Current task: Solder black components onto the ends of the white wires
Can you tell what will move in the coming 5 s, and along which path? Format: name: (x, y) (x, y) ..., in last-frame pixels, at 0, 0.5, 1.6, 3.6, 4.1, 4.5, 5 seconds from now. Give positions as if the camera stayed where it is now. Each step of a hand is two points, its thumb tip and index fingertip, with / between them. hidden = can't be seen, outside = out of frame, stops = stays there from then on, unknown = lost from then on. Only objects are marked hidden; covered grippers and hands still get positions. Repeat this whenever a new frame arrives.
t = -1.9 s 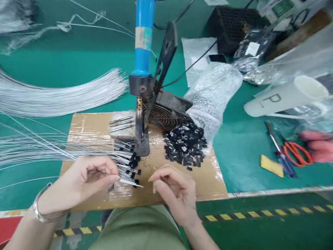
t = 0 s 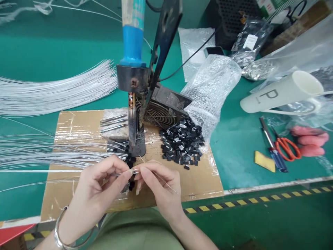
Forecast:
bunch of white wires: (62, 171) (63, 170) (65, 172) (66, 171) (66, 174) (68, 176) (67, 178)
solder wire: (158, 176) (157, 173) (161, 174) (160, 173) (161, 173) (162, 176) (186, 179)
left hand: (130, 171)/(129, 181) (132, 172)/(130, 179) (131, 169)/(130, 174) (129, 173)/(131, 177) (129, 171)/(128, 174) (129, 167)/(128, 172) (127, 166)/(128, 165)
right hand: (141, 168)/(132, 172) (138, 171)/(134, 173) (141, 166)/(134, 168) (139, 170)/(139, 175) (139, 167)/(136, 170) (139, 166)/(134, 168) (168, 153)/(168, 153)

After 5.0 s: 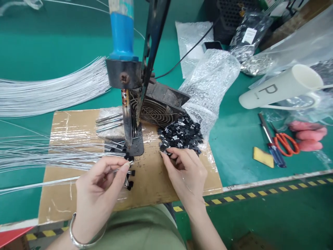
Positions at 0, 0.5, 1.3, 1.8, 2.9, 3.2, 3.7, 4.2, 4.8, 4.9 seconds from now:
bunch of white wires: (62, 181) (62, 180) (63, 176) (65, 173) (63, 168) (63, 166) (62, 164) (62, 160) stops
solder wire: (185, 177) (189, 178) (172, 179) (168, 182) (165, 172) (160, 168) (158, 178) (158, 173) stops
small black component: (163, 148) (162, 156) (140, 164) (134, 168) (130, 157) (130, 155) (129, 153) (129, 149) stops
left hand: (124, 166)/(125, 165) (124, 168)/(125, 169) (127, 169)/(127, 171) (130, 170)/(131, 175) (127, 161)/(126, 164) (129, 157)/(127, 162) (127, 156)/(127, 159) (125, 152)/(126, 155) stops
right hand: (166, 152)/(167, 151) (162, 158)/(164, 156) (141, 162)/(138, 161) (137, 166)/(131, 164) (160, 165)/(156, 173) (164, 160)/(162, 175) (144, 165)/(147, 171) (141, 160)/(147, 168) stops

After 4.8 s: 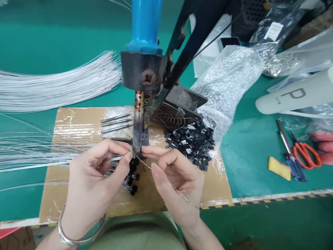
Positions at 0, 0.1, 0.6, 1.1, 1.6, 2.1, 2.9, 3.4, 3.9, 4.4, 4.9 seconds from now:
solder wire: (168, 183) (168, 183) (168, 183) (167, 183) (167, 184) (168, 186) (168, 187) (167, 189) (167, 190) (164, 194) (165, 196)
left hand: (132, 155)/(131, 158) (132, 156)/(132, 159) (130, 157)/(131, 159) (130, 157)/(131, 160) (130, 157)/(130, 161) (132, 156)/(131, 161) (131, 158)/(130, 163) stops
right hand: (149, 167)/(156, 179) (148, 167)/(155, 179) (148, 166)/(155, 178) (147, 166)/(154, 176) (147, 166)/(153, 177) (147, 166)/(153, 176) (146, 167)/(151, 176) (146, 166)/(150, 177) (144, 168)/(148, 176) stops

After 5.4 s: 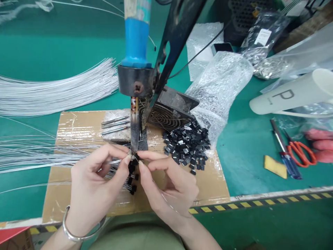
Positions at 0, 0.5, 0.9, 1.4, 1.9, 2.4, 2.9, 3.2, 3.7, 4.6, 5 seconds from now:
bunch of white wires: hidden hidden hidden hidden hidden hidden outside outside outside (43, 161) (59, 159)
solder wire: (162, 193) (162, 195) (162, 194) (163, 195) (175, 189) (211, 170) (204, 166) (203, 166) (195, 179) (165, 200) (164, 189)
left hand: (129, 159)/(128, 163) (128, 159)/(128, 164) (127, 159)/(128, 163) (126, 160)/(127, 165) (123, 160)/(124, 163) (69, 115)/(73, 114) (65, 95)/(62, 96) (51, 91)/(46, 90) (62, 150)/(66, 161) unknown
right hand: (141, 167)/(143, 174) (141, 167)/(143, 173) (140, 167)/(143, 174) (141, 168)/(143, 175) (155, 162)/(156, 164) (228, 161)/(200, 159) (214, 157)/(193, 158) (212, 157)/(191, 160) (187, 169)/(174, 181) (132, 185)/(137, 195) (147, 172)/(142, 181)

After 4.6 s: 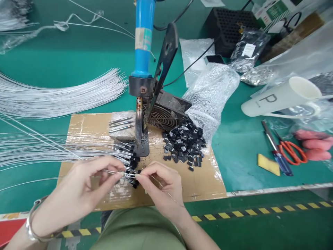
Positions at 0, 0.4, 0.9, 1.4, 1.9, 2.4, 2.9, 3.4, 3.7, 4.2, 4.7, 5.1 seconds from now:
bunch of white wires: (62, 151) (75, 150) (78, 150) (78, 151) (78, 152) (79, 152) (80, 153) (80, 156) (80, 161) stops
solder wire: (165, 189) (164, 179) (160, 170) (161, 169) (163, 169) (164, 169) (165, 170) (165, 170) (166, 169) (165, 171) (165, 171) (164, 168)
right hand: (136, 175)/(140, 185) (149, 164)/(144, 173) (148, 160)/(138, 164) (140, 165)/(136, 166) (141, 166)/(140, 168) (143, 163)/(140, 166) (143, 162)/(139, 164) (144, 160)/(139, 164) (148, 158)/(140, 159) (140, 163)/(137, 163) (141, 163)/(138, 165) (143, 164)/(142, 169)

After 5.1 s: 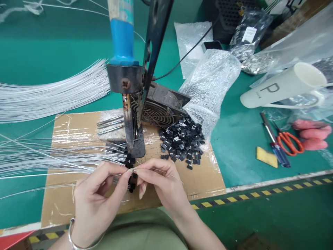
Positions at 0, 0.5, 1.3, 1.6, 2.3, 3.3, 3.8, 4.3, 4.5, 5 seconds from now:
bunch of white wires: (62, 174) (63, 174) (64, 177) (63, 177) (64, 176) (66, 173) (67, 173) (67, 171) (66, 168) (65, 165)
solder wire: (161, 173) (161, 173) (190, 182) (186, 183) (187, 188) (167, 176) (167, 179) (167, 178) (164, 176) (160, 181)
small black component: (163, 157) (163, 157) (163, 157) (162, 156) (155, 154) (135, 168) (135, 169) (134, 164) (133, 160) (133, 156)
left hand: (126, 173)/(127, 177) (127, 171)/(127, 174) (125, 168)/(124, 165) (124, 168)/(124, 167) (123, 167)/(123, 167) (130, 170)/(130, 175) (131, 171)/(129, 178) (131, 165)/(130, 171) (130, 160)/(130, 165) (127, 157)/(128, 159)
right hand: (137, 170)/(136, 174) (138, 167)/(135, 170) (170, 160)/(167, 157) (166, 160)/(165, 157) (169, 161)/(164, 160) (136, 162)/(138, 168) (135, 163)/(137, 169) (157, 160)/(141, 153) (158, 163)/(152, 159) (144, 167)/(148, 174)

